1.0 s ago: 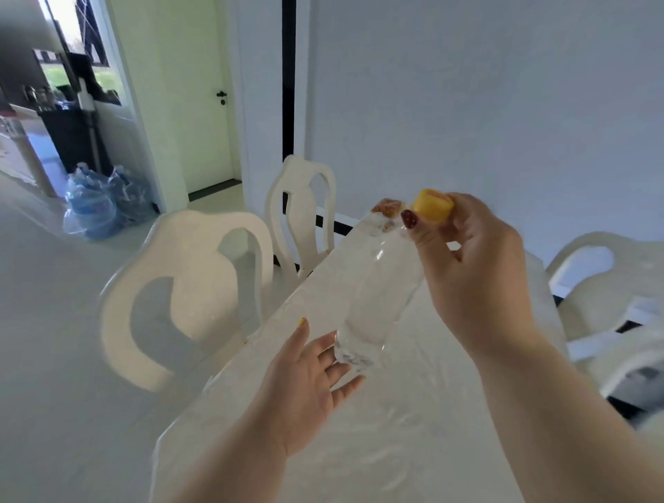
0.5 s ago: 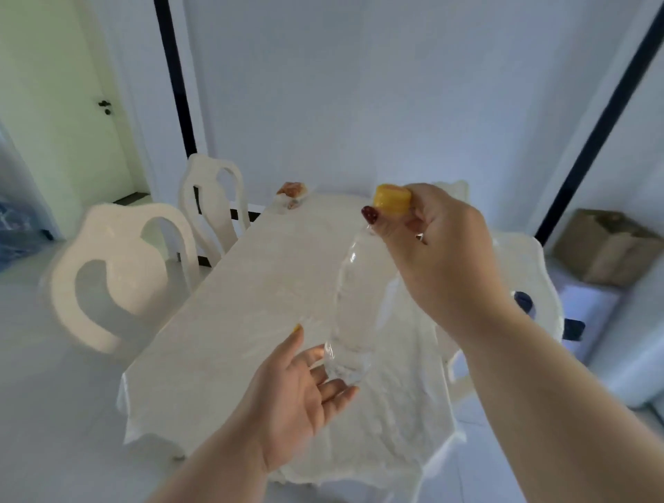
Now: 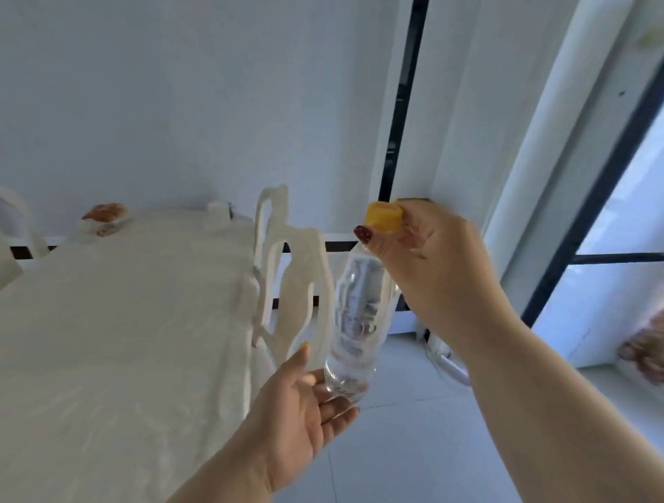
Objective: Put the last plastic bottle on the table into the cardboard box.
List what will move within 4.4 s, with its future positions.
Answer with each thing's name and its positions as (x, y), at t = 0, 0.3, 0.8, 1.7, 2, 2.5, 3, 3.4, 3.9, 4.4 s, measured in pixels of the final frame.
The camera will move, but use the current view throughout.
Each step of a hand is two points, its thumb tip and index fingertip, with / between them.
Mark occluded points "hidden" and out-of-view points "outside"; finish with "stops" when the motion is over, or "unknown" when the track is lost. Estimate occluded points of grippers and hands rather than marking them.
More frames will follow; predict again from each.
clear plastic bottle with yellow cap: (365, 303) (511, 264) (494, 215) (456, 168) (446, 167) (437, 176) (429, 209) (427, 216) stops
left hand: (314, 345)/(352, 365) (447, 300)/(475, 325) (454, 238)/(472, 257) (437, 183)/(446, 196) (431, 177)/(437, 189) (421, 182)/(426, 192) (415, 191)/(419, 200) (413, 197)/(418, 205) (423, 196)/(422, 203) (424, 214)/(426, 215)
right hand: (361, 225)/(365, 220) (533, 200)/(527, 200) (503, 177)/(504, 176) (459, 145)/(460, 144) (449, 147)/(450, 147) (439, 170)/(439, 171) (427, 208)/(427, 207) (427, 214)/(426, 214) (431, 217)/(427, 215) (438, 222)/(437, 225)

